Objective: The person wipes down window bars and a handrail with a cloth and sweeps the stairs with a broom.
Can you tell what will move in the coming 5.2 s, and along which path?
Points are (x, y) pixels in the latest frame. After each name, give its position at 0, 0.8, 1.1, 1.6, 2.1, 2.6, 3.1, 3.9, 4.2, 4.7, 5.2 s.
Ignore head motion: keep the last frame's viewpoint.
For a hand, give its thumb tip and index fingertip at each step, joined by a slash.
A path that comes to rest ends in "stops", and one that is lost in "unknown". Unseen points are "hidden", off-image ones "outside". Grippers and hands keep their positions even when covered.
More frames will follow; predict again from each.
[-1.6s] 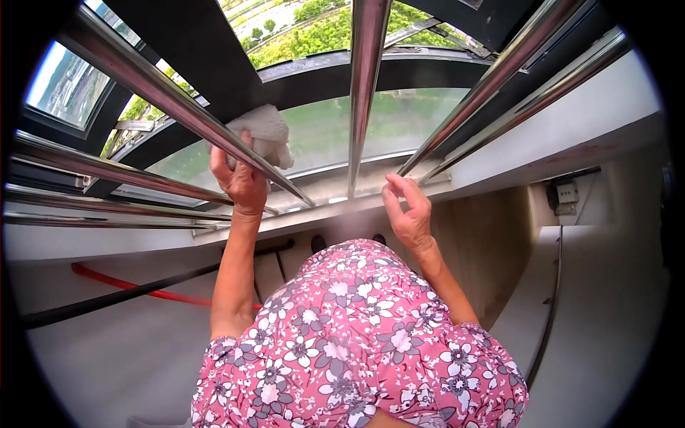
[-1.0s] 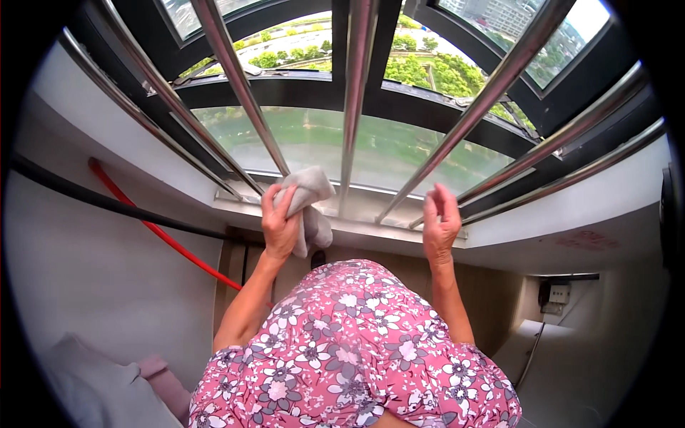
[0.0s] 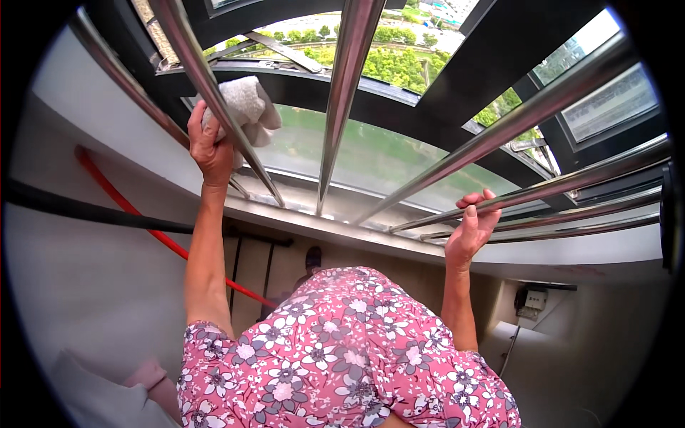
light gray cloth: (245, 109) (245, 133) (264, 140) (294, 180) (309, 170) (324, 136) (305, 172) (353, 141) (364, 164) (336, 205) (443, 198)
left hand: (225, 120)/(216, 105) (225, 131)/(203, 122) (250, 138)/(236, 126) (278, 173)/(256, 158) (312, 172)/(294, 155) (333, 153)/(334, 142) (304, 185)/(309, 170) (353, 155)/(355, 137) (362, 181)/(377, 169) (322, 202)/(311, 182) (432, 227)/(435, 193)
right hand: (470, 206)/(488, 188) (479, 204)/(499, 196) (484, 201)/(502, 199) (479, 188)/(496, 184) (475, 184)/(491, 181) (463, 178)/(484, 174) (456, 173)/(476, 168) (439, 175)/(457, 157) (427, 178)/(438, 158) (431, 200)/(448, 182) (421, 255)/(434, 193)

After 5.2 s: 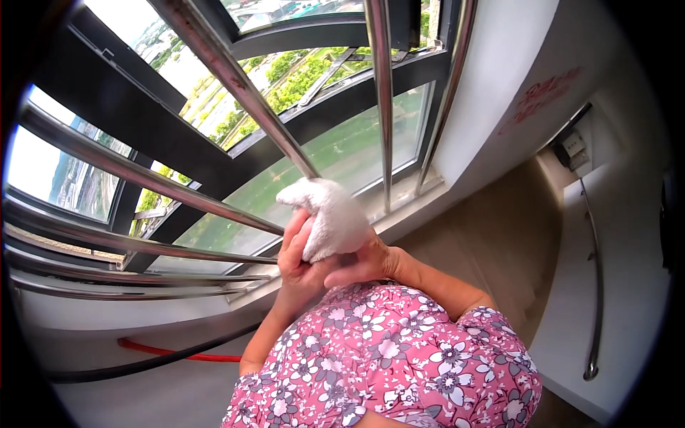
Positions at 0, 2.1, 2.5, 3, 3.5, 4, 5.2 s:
light gray cloth: (330, 216) (394, 200) (359, 208) (310, 252) (279, 265) (270, 265) (284, 205)
left hand: (330, 248)/(314, 219) (213, 213)/(198, 207) (249, 253)/(222, 244) (295, 258)/(286, 233) (246, 266)/(234, 254) (229, 280)/(216, 262) (227, 225)/(208, 205)
right hand: (332, 276)/(322, 215) (388, 198)/(398, 178) (361, 233)/(360, 199) (331, 273)/(305, 233) (321, 269)/(304, 233) (328, 257)/(313, 233) (355, 176)/(367, 152)

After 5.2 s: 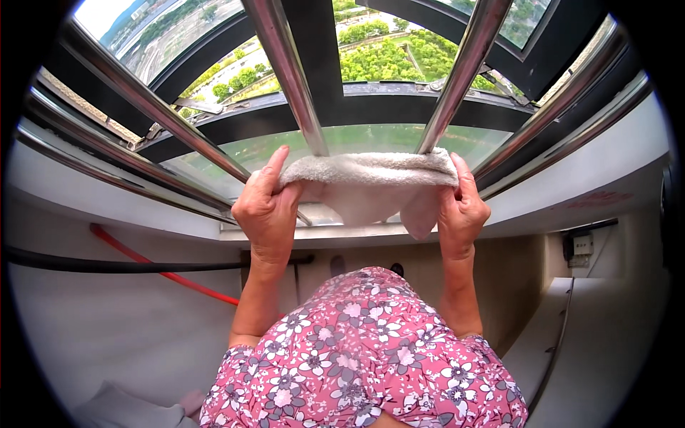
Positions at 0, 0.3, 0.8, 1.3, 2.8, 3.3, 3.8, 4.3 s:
light gray cloth: (367, 180) (366, 185) (361, 184) (362, 198) (379, 217) (378, 216) (381, 215) (417, 177)
left hand: (293, 180)/(284, 151) (288, 183)/(283, 160) (294, 181)/(280, 158) (324, 188)/(301, 167) (361, 216)/(329, 190) (363, 214)/(334, 192) (365, 206)/(346, 194) (381, 131)/(326, 89)
right hand: (438, 177)/(454, 160) (446, 179)/(455, 159) (406, 193)/(440, 146) (387, 195)/(413, 152) (394, 211)/(421, 187) (393, 211)/(417, 191) (394, 203)/(419, 184) (450, 152)/(469, 130)

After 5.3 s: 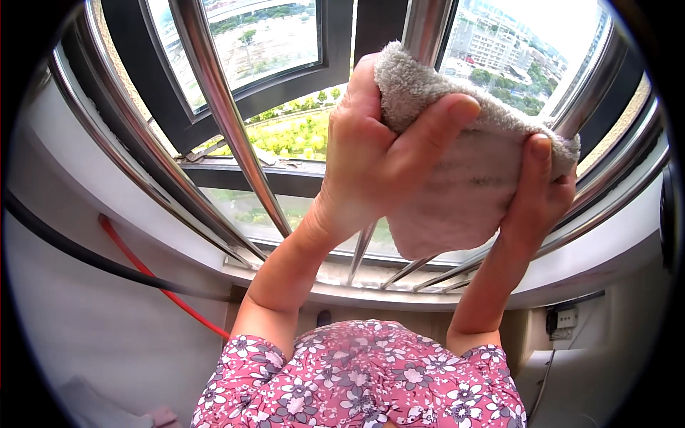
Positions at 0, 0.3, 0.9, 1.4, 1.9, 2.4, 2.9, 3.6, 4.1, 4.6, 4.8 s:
light gray cloth: (466, 155) (459, 158) (450, 162) (451, 218) (407, 255) (396, 268) (397, 269) (394, 276) (427, 272) (435, 269) (430, 266)
left hand: (467, 110)/(425, 80) (460, 115)/(436, 90) (437, 121)/(425, 108) (439, 196)/(419, 168) (398, 246)/(385, 227) (382, 265)/(375, 253) (380, 273)/(378, 260) (382, 286)/(376, 282) (417, 275)/(427, 258) (428, 267)/(434, 246) (434, 261)/(445, 241)
right hand: (541, 137)/(539, 127) (534, 144)/(522, 127) (506, 144)/(494, 126) (493, 210)/(489, 188) (426, 252)/(435, 230) (406, 267)/(416, 252) (404, 271)/(413, 256) (411, 275)/(421, 263) (429, 290)/(441, 266) (445, 290)/(443, 274) (431, 278)/(428, 267)

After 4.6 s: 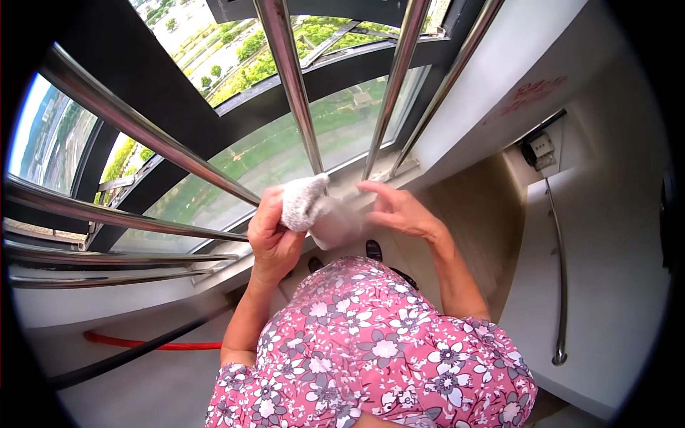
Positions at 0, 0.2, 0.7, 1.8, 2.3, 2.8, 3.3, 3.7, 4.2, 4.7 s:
light gray cloth: (321, 212) (328, 203) (353, 193) (336, 154) (344, 170) (336, 219) (267, 153) (265, 156) (280, 178) (295, 193)
left hand: (313, 211)/(306, 187) (316, 203)/(312, 178) (309, 205)/(311, 181) (324, 190)/(309, 169) (332, 204)/(321, 193) (303, 250)/(288, 237) (180, 169)/(162, 152) (218, 172)/(185, 148) (233, 186)/(222, 161) (268, 202)/(263, 178)
right hand: (371, 216)/(364, 198) (348, 208)/(340, 197) (410, 170)/(405, 160) (369, 122)/(398, 94) (360, 161)/(382, 142) (359, 204)/(381, 180) (315, 145)/(393, 101) (307, 138)/(362, 91) (309, 161)/(328, 131) (314, 182)/(322, 158)

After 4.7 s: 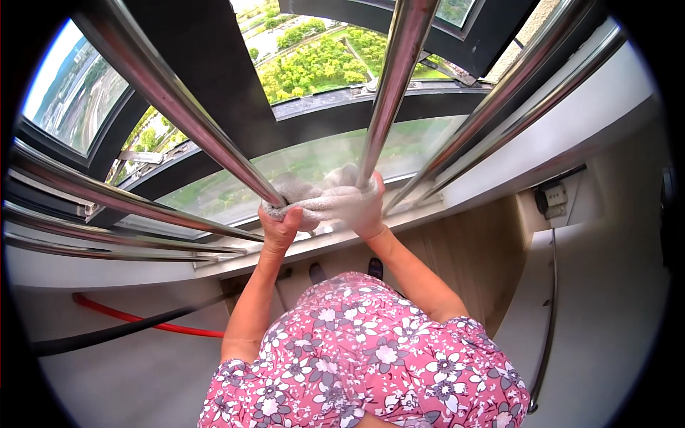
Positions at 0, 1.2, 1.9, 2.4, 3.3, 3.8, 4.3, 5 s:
light gray cloth: (321, 201) (327, 227) (308, 227) (307, 238) (358, 226) (306, 230) (338, 244) (339, 239)
left hand: (299, 205)/(294, 183) (308, 233)/(300, 226) (304, 232)/(297, 208) (304, 250)/(301, 219) (306, 233)/(304, 228) (277, 217)/(283, 217) (334, 246)/(333, 236) (319, 245)/(320, 238)
right hand: (339, 194)/(348, 172) (358, 231)/(366, 206) (337, 250)/(336, 212) (318, 262)/(307, 238) (399, 207)/(394, 187) (352, 245)/(339, 221) (350, 247)/(339, 231) (367, 228)/(365, 219)

